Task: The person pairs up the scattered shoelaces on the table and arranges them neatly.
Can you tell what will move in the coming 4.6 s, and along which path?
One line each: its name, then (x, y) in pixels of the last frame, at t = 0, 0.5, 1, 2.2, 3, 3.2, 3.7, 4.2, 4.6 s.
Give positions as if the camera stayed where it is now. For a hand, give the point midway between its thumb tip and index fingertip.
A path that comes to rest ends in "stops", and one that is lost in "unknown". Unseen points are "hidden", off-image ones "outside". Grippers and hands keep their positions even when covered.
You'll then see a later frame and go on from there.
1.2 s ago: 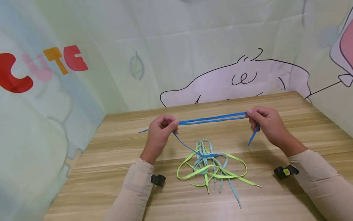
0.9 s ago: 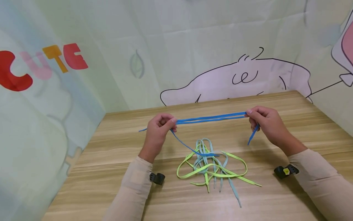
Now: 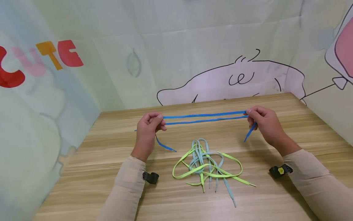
left hand: (156, 115) (149, 116) (147, 117) (148, 117) (150, 118) (151, 116) (148, 113) (145, 112) (145, 111)
right hand: (239, 113) (238, 114) (236, 115) (241, 112) (246, 107) (247, 106) (249, 104) (251, 103) (248, 105)

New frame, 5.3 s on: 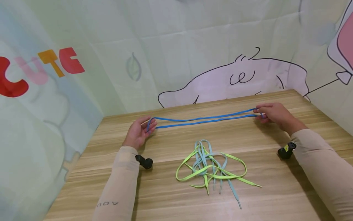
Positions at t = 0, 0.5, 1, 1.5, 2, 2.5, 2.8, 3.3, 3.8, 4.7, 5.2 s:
left hand: (144, 117) (141, 119) (138, 120) (134, 120) (137, 121) (142, 124) (145, 123) (152, 122) (162, 124) (171, 130) (178, 135)
right hand: (248, 109) (252, 109) (254, 109) (260, 110) (263, 110) (257, 112) (248, 114) (240, 116) (233, 119) (223, 125) (216, 131)

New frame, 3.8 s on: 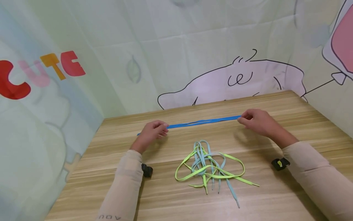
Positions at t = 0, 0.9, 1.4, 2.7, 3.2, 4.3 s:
pale blue shoelace: (200, 153) (200, 153) (200, 153) (200, 153) (201, 155) (197, 141)
left hand: (161, 125) (170, 131) (177, 135) (192, 149) (192, 155) (189, 137)
right hand: (231, 120) (221, 125) (214, 132) (205, 144) (201, 154) (195, 164)

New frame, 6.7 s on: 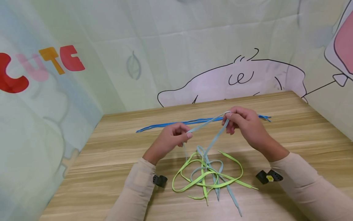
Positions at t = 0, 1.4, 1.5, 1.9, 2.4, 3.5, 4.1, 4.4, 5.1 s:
pale blue shoelace: (220, 117) (217, 111) (216, 111) (213, 111) (210, 109) (205, 110) (206, 111) stops
left hand: (185, 134) (153, 115) (151, 115) (147, 114) (145, 114) (145, 116) stops
right hand: (218, 118) (221, 117) (221, 117) (223, 114) (228, 109) (238, 106) (244, 105) (246, 105) (254, 106)

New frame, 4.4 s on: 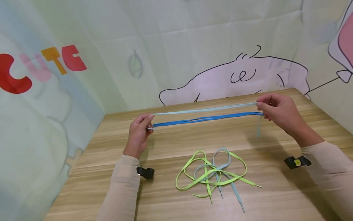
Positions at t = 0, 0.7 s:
right hand: (249, 103) (257, 104)

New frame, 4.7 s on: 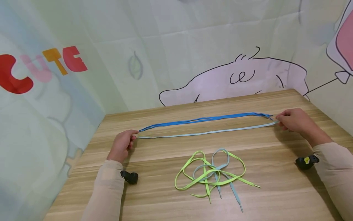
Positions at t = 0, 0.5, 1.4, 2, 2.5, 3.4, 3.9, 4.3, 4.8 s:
left hand: (132, 132) (135, 131) (148, 129) (156, 129) (162, 131) (174, 134) (179, 136) stops
right hand: (269, 118) (265, 119) (249, 120) (237, 124) (228, 130) (218, 138) (210, 151) (211, 163) (215, 169)

